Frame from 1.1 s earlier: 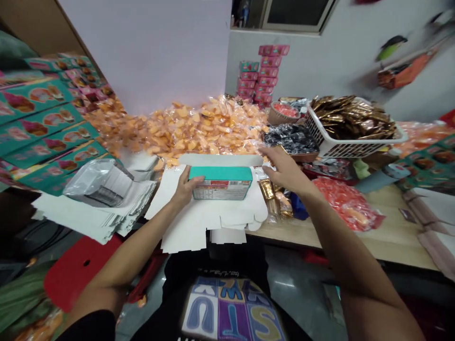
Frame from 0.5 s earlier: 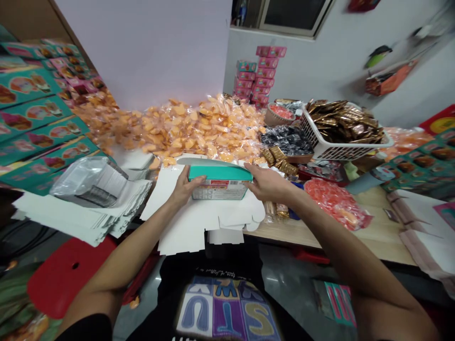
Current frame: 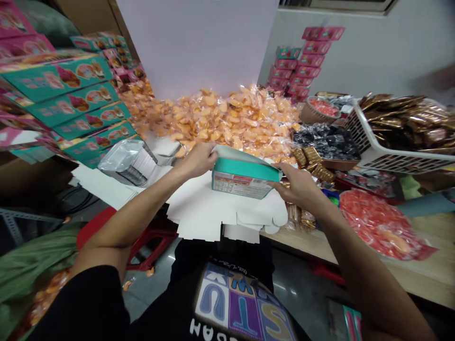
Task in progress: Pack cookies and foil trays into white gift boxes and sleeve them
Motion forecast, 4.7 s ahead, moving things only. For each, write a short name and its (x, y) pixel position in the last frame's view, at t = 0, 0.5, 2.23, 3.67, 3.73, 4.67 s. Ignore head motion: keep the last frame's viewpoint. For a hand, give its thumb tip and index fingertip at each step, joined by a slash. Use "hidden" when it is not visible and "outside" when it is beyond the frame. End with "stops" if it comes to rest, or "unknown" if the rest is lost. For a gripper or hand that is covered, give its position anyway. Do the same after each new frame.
teal cookie gift box: (243, 175) (243, 179) (258, 187) (257, 184) (256, 186) (261, 188)
left hand: (213, 155)/(216, 159) (227, 158)/(224, 162) (267, 190)/(269, 182) (279, 192)/(272, 184) (279, 191)/(271, 183) (272, 195)/(280, 187)
right hand: (270, 182)/(267, 169) (264, 184)/(257, 168) (329, 232)/(339, 242) (273, 201)/(291, 182) (281, 207)/(296, 186) unknown

